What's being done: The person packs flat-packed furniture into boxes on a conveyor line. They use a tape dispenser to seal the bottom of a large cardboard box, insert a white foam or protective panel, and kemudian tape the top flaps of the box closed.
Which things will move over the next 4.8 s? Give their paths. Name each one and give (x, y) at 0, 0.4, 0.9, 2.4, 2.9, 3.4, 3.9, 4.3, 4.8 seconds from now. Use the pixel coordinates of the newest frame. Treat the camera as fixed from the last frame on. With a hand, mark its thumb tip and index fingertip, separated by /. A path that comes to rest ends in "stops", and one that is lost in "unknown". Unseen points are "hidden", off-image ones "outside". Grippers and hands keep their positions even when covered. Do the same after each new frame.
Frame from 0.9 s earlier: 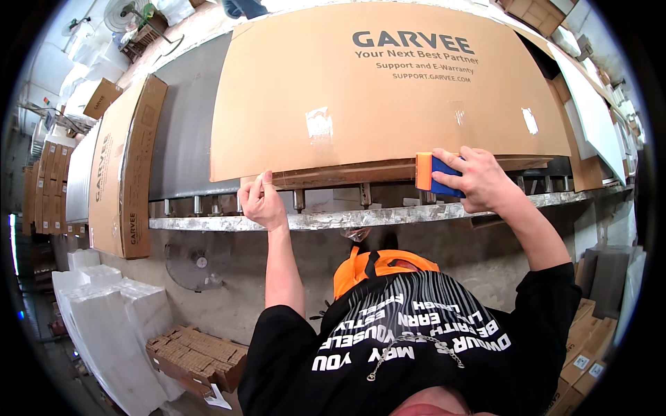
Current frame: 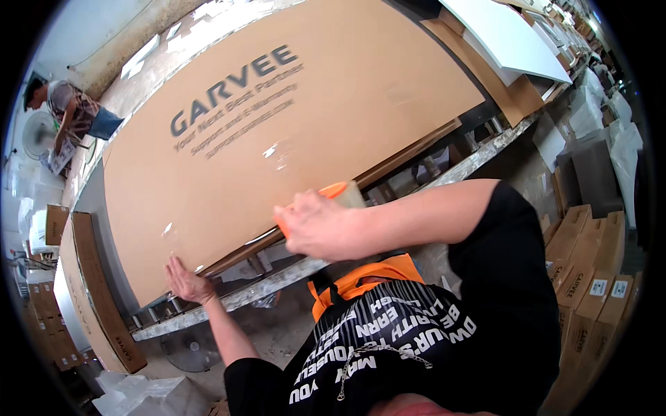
large GARVEE cardboard box: (286, 146) (330, 120) (301, 127) (272, 99) (275, 128) (289, 131) (304, 131) (308, 119) (322, 126)
blue and orange tape dispenser: (328, 203) (482, 114) (482, 133) (282, 95) (275, 119) stops
left hand: (182, 271)/(173, 258) (328, 184)/(297, 160) (434, 140)/(418, 103) (331, 197)/(336, 167) (330, 172)/(305, 149) (341, 172)/(307, 148) (233, 226)/(213, 222) (202, 236)/(194, 254) (342, 226)/(317, 191)
right hand: (326, 241)/(317, 235) (490, 132)/(475, 127) (477, 162)/(468, 150) (297, 92)/(302, 77) (344, 28)/(350, 25) (379, 36)/(384, 38) (411, 108)/(421, 100) (414, 139)/(429, 123) (414, 135)/(428, 115)

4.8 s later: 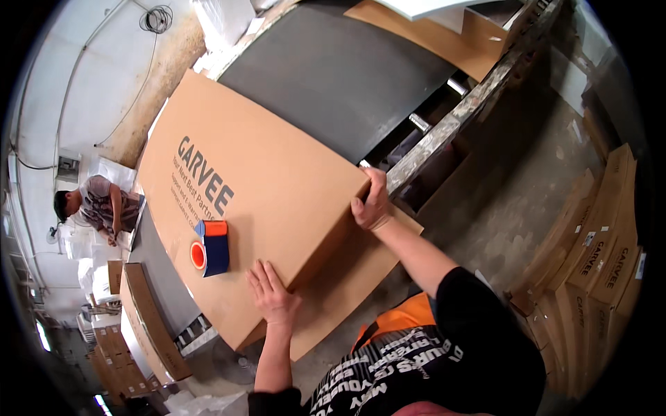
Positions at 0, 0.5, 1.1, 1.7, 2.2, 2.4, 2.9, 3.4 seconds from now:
large GARVEE cardboard box: (260, 213) (240, 211) (236, 204) (228, 200) (227, 209) (225, 219) (204, 238) (217, 232)
blue and orange tape dispenser: (210, 250) (210, 250) (211, 235) (289, 170) (390, 224) (365, 245) (212, 313) (306, 334)
left hand: (301, 293)/(267, 270) (322, 277)/(288, 245) (341, 240)/(318, 207) (332, 246)/(306, 211) (324, 253)/(301, 218) (326, 248)/(298, 213) (269, 324)/(242, 305) (273, 323)/(248, 307)
right hand: (352, 200)/(369, 169) (366, 189)/(363, 192) (220, 232)/(233, 211) (309, 177)/(308, 153) (382, 243)/(380, 228) (379, 264)/(377, 249) (246, 316)/(235, 300) (306, 335)/(304, 325)

